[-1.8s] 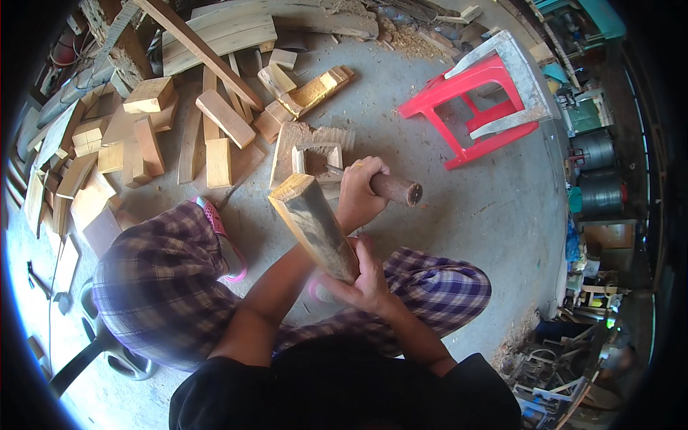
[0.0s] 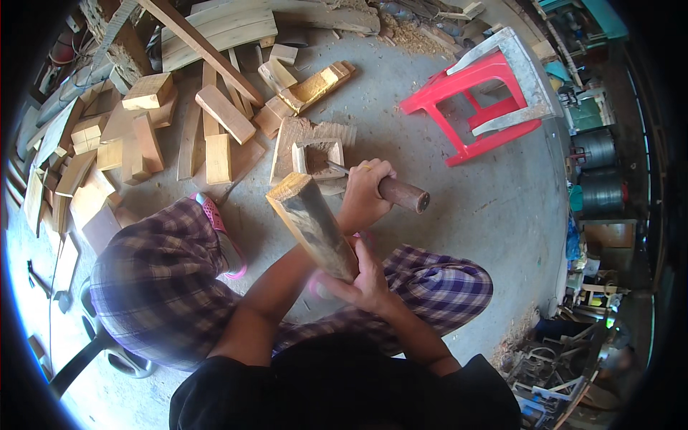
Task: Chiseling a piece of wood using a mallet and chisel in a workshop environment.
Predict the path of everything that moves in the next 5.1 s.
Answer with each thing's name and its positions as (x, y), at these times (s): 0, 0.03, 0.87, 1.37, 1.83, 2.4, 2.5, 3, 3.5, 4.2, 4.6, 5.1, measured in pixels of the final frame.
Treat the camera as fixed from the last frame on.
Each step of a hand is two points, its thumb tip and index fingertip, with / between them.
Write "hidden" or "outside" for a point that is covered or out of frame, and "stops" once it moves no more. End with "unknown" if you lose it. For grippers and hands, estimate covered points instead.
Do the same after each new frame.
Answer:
wooden club mallet: (314, 226) (314, 225) (400, 208) (364, 205) (388, 205) (363, 210) (340, 211) (325, 218) (325, 216) (318, 220) (324, 217) (329, 214)
wood-handled chisel: (389, 188) (389, 188) (350, 171) (397, 184) (414, 188) (399, 190) (392, 190) (389, 192) (389, 190) (388, 192) (388, 193) (383, 179)
left hand: (393, 192)/(388, 179) (392, 192)/(388, 179) (397, 192)/(395, 173) (378, 179)/(382, 170) (392, 186)/(388, 170) (381, 184)/(382, 175) (393, 195)/(393, 180) (389, 197)/(389, 183) (386, 194)/(388, 181) (388, 195)/(388, 184) (386, 196)/(387, 184) (385, 181)/(382, 170)
right hand: (318, 279)/(338, 240) (319, 278)/(339, 240) (366, 251)/(389, 227) (351, 243)/(366, 224) (364, 241)/(384, 221) (343, 251)/(363, 229) (333, 258)/(354, 233) (322, 268)/(343, 237) (323, 267)/(343, 236) (319, 270)/(340, 236) (322, 270)/(341, 237) (326, 266)/(344, 237)

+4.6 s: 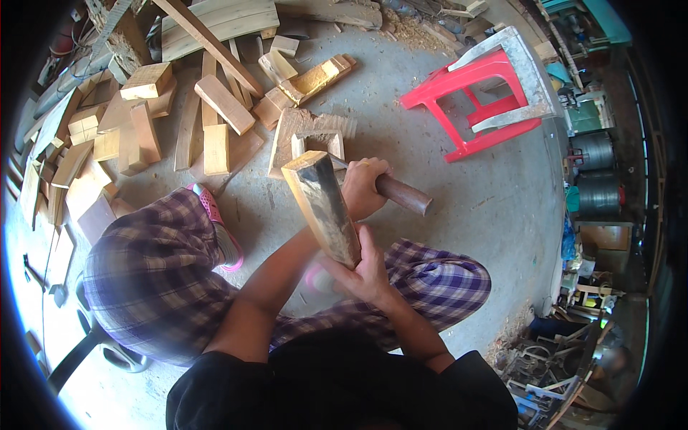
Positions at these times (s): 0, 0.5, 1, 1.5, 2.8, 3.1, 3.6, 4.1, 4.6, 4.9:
wooden club mallet: (324, 209) (328, 206) (332, 204) (351, 200) (335, 204) (324, 208) (365, 196) (359, 200) (398, 196) (422, 196)
wood-handled chisel: (387, 186) (383, 172) (383, 167) (387, 167) (391, 193) (382, 201) (396, 180) (392, 178) (374, 171) (377, 171)
left hand: (385, 189)/(387, 176) (384, 174)/(382, 162) (383, 172)/(381, 159) (391, 166)/(386, 157) (386, 194)/(389, 182) (375, 199)/(381, 193) (378, 181)/(375, 165) (384, 181)/(380, 168) (389, 179)/(384, 164) (384, 172)/(378, 163)
right hand: (320, 263)/(340, 228) (324, 258)/(343, 229) (326, 254)/(344, 228) (334, 252)/(351, 226) (330, 253)/(344, 225) (323, 257)/(339, 229) (349, 238)/(365, 214) (349, 239)/(365, 219) (372, 237)/(390, 219) (390, 230)/(414, 206)

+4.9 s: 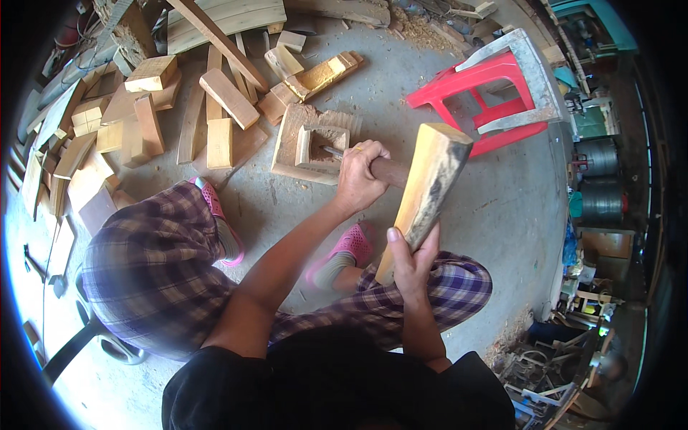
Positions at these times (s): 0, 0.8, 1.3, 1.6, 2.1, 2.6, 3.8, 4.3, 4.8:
wooden club mallet: (426, 196) (428, 197) (450, 204) (434, 197) (413, 195) (357, 195) (307, 225) (301, 228) (299, 233)
wood-handled chisel: (382, 169) (379, 165) (376, 159) (375, 157) (377, 162) (394, 175) (387, 184) stops
left hand: (389, 170)/(383, 161) (385, 167)/(380, 157) (384, 163)/(379, 153) (383, 160)/(376, 151) (390, 166)/(382, 155) (378, 168)/(377, 156) (387, 183)/(387, 174) (387, 186)/(389, 180) (386, 187)/(387, 180)
right hand: (393, 229)/(417, 206) (394, 232)/(418, 207) (397, 237)/(420, 212) (392, 236)/(414, 211) (374, 237)/(394, 216) (347, 248)/(367, 216) (320, 268)/(338, 232) (318, 272)/(333, 234) (316, 272)/(331, 236)

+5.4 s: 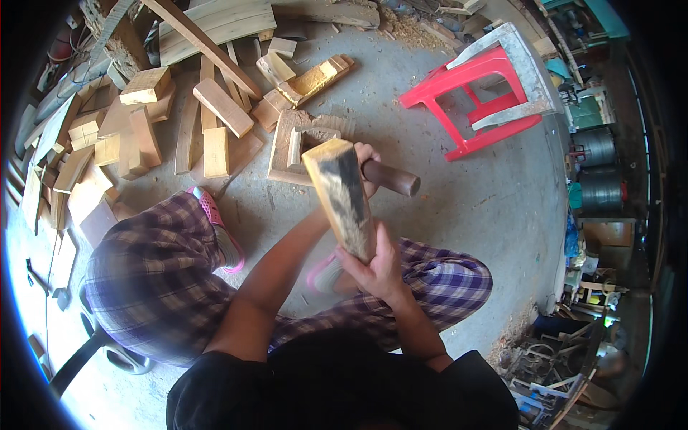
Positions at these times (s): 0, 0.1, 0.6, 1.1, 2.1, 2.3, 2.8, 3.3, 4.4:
wooden club mallet: (343, 201) (344, 200) (333, 208) (351, 201) (326, 206) (324, 206) (327, 205) (359, 199) (367, 199)
wood-handled chisel: (375, 172) (373, 166) (372, 164) (384, 168) (379, 181) (378, 184) (367, 164) (390, 162) (399, 168)
left hand: (379, 171)/(375, 165) (377, 164)/(371, 158) (376, 163)/(372, 155) (381, 163)/(371, 157) (379, 180)/(378, 170) (377, 183)/(377, 175) (371, 164)/(366, 154) stops
right hand: (335, 256)/(354, 226) (338, 251)/(355, 225) (334, 260)/(351, 229) (339, 253)/(357, 225) (328, 252)/(347, 230) (327, 252)/(346, 232) (331, 252)/(348, 227) (343, 244)/(362, 218) (352, 236)/(374, 214)

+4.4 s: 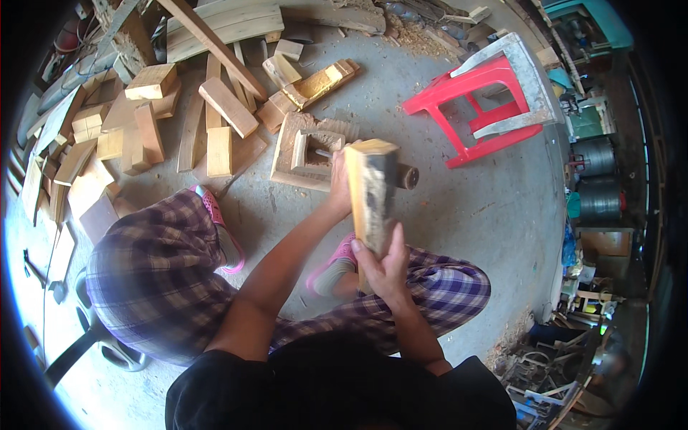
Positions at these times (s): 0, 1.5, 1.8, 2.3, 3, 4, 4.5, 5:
wooden club mallet: (372, 204) (329, 211) (326, 213) (316, 222) (368, 204) (360, 201) (358, 201) (351, 193)
wood-handled chisel: (403, 175) hidden (384, 188) (383, 196) (401, 174) (390, 176) (387, 174) (377, 158)
right hand: (357, 240)/(378, 219) (330, 258)/(348, 227) (328, 259)/(346, 227) (323, 261)/(342, 232) (355, 244)/(374, 222) (352, 234)/(372, 218) (350, 238)/(375, 213) (349, 234)/(373, 210)

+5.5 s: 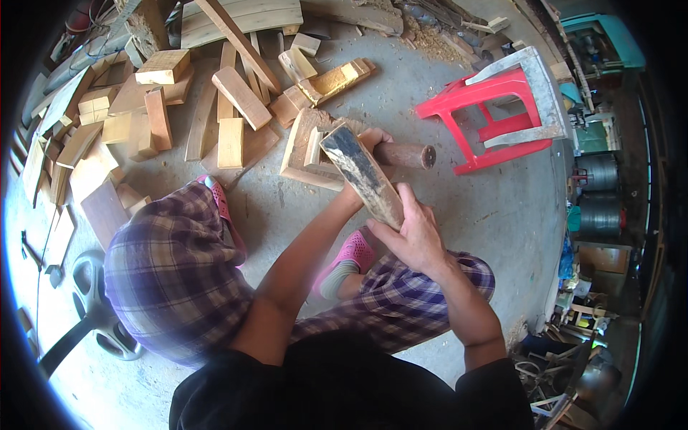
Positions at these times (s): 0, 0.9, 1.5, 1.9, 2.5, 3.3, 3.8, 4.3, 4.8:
wooden club mallet: (365, 181) (500, 169) (472, 177) (500, 183) (431, 172) (483, 175) (426, 175) (459, 175) (446, 183)
wood-handled chisel: (388, 154) (389, 143) (393, 146) (393, 147) (376, 140) (397, 151) (395, 164) (390, 160) (405, 176)
left hand: (394, 156)/(388, 146) (400, 144)/(390, 135) (408, 151)/(395, 138) (406, 150)/(398, 139) (390, 137)/(379, 130) (411, 154)/(400, 144) (408, 171)/(404, 155) (397, 163)/(390, 152) (411, 187)/(409, 167)
right hand: (373, 222)/(393, 191) (455, 202)/(473, 178) (443, 215)/(472, 185) (449, 218)/(473, 194) (419, 210)/(441, 185) (441, 213)/(467, 184) (416, 216)/(438, 190) (432, 215)/(455, 189) (418, 223)/(441, 197)

